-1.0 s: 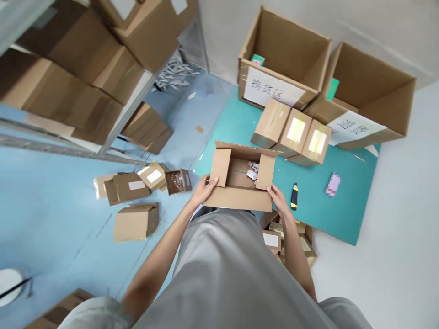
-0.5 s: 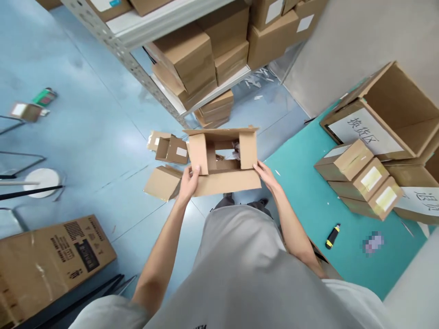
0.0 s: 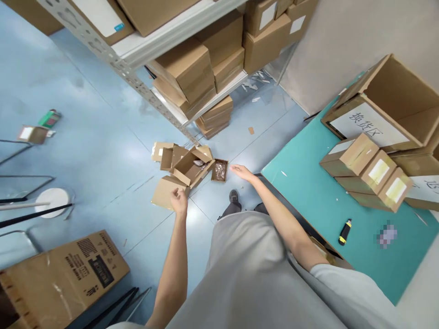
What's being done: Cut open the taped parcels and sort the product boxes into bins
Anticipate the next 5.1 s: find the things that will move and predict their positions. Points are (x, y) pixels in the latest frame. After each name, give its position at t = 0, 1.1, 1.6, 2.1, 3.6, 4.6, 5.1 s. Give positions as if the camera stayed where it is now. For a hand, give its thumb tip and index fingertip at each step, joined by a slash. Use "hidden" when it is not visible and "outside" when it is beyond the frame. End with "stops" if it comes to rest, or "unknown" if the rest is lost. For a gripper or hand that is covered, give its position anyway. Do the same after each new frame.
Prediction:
taped cardboard parcel with white label: (392, 191) (392, 191) (394, 189) (398, 214) (328, 193) (329, 198) (337, 199)
left hand: (183, 187)/(180, 187) (372, 194)/(365, 190) (380, 204)/(371, 191) (389, 220)/(376, 203) (306, 194)/(306, 191) (307, 189)/(304, 186) (317, 188)/(313, 182)
right hand: (227, 166)/(228, 166) (391, 205)/(386, 204) (383, 200)/(379, 199) unknown

